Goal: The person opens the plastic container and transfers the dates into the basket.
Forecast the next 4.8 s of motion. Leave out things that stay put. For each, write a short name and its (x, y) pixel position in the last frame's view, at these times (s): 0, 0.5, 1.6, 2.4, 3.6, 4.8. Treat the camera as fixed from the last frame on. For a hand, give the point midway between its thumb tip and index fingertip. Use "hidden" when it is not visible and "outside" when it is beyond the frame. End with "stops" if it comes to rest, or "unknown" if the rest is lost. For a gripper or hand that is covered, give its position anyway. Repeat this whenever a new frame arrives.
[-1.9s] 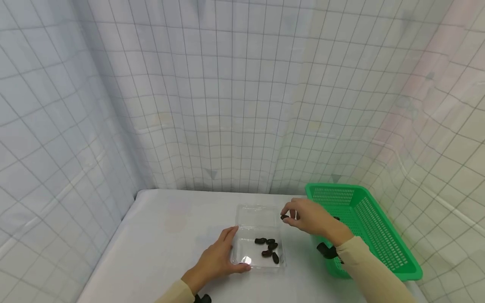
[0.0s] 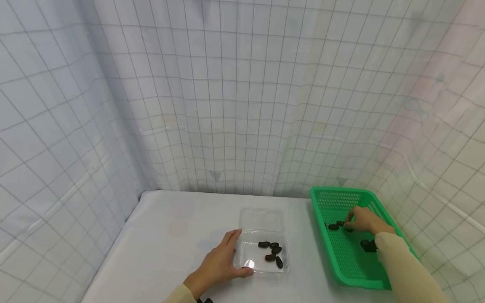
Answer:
dark brown date: (264, 244) (264, 244) (264, 244) (264, 244) (263, 244) (256, 250)
right hand: (337, 226) (332, 218) (300, 215) (274, 228) (253, 247) (247, 251)

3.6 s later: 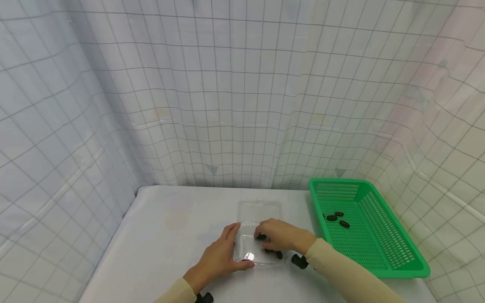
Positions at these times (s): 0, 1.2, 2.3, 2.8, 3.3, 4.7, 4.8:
dark brown date: (261, 237) (255, 244) (253, 243) (260, 239) (274, 228) (330, 198) (329, 198)
right hand: (252, 241) (246, 245) (246, 246) (250, 243) (265, 231) (318, 205) (318, 205)

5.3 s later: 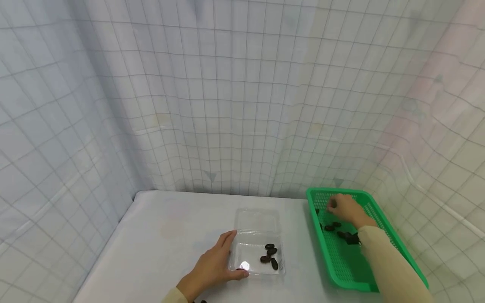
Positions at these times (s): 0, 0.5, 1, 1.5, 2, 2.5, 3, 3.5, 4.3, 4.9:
reddish-brown date: (265, 259) (265, 259) (265, 259) (265, 259) (265, 259) (265, 259) (264, 258) (262, 258) (264, 247) (281, 228)
right hand: (319, 210) (312, 205) (289, 209) (270, 232) (260, 246) (257, 257) (255, 260) (253, 260) (254, 249) (271, 230)

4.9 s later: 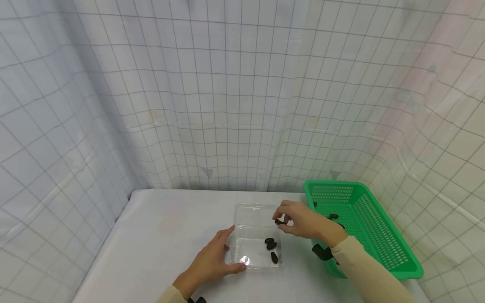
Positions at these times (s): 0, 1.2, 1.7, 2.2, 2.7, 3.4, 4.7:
reddish-brown date: (280, 222) (326, 204) (326, 207) (320, 213) stops
dark brown date: (271, 246) (271, 246) (271, 246) (271, 246) (271, 246) (271, 246) (261, 250)
right hand: (269, 225) (314, 206) (316, 210) (314, 203) (303, 197) (266, 230) (252, 253)

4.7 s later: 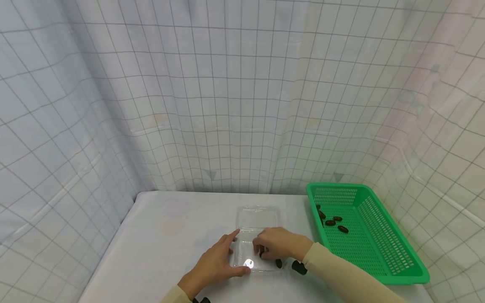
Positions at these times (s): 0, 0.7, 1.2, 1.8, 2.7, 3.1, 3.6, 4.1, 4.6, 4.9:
dark brown date: (262, 252) (262, 255) (262, 254) (265, 249) (290, 234) (302, 228) (316, 221) (326, 219) (333, 226) (333, 232)
right hand: (253, 255) (254, 259) (254, 257) (257, 251) (282, 236) (294, 230) (307, 224) (317, 221) (324, 229) (325, 231)

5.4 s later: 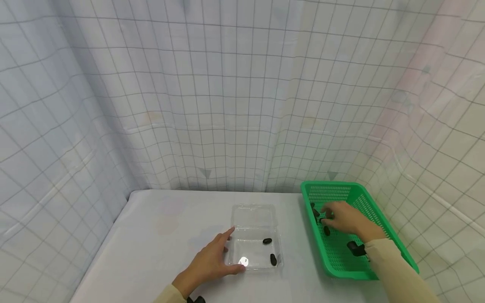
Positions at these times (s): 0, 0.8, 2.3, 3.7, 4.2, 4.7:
dark brown date: (267, 241) (267, 241) (259, 252) (273, 240) (318, 209) (332, 206)
right hand: (313, 219) (274, 232) (250, 246) (264, 241) (306, 212) (319, 211)

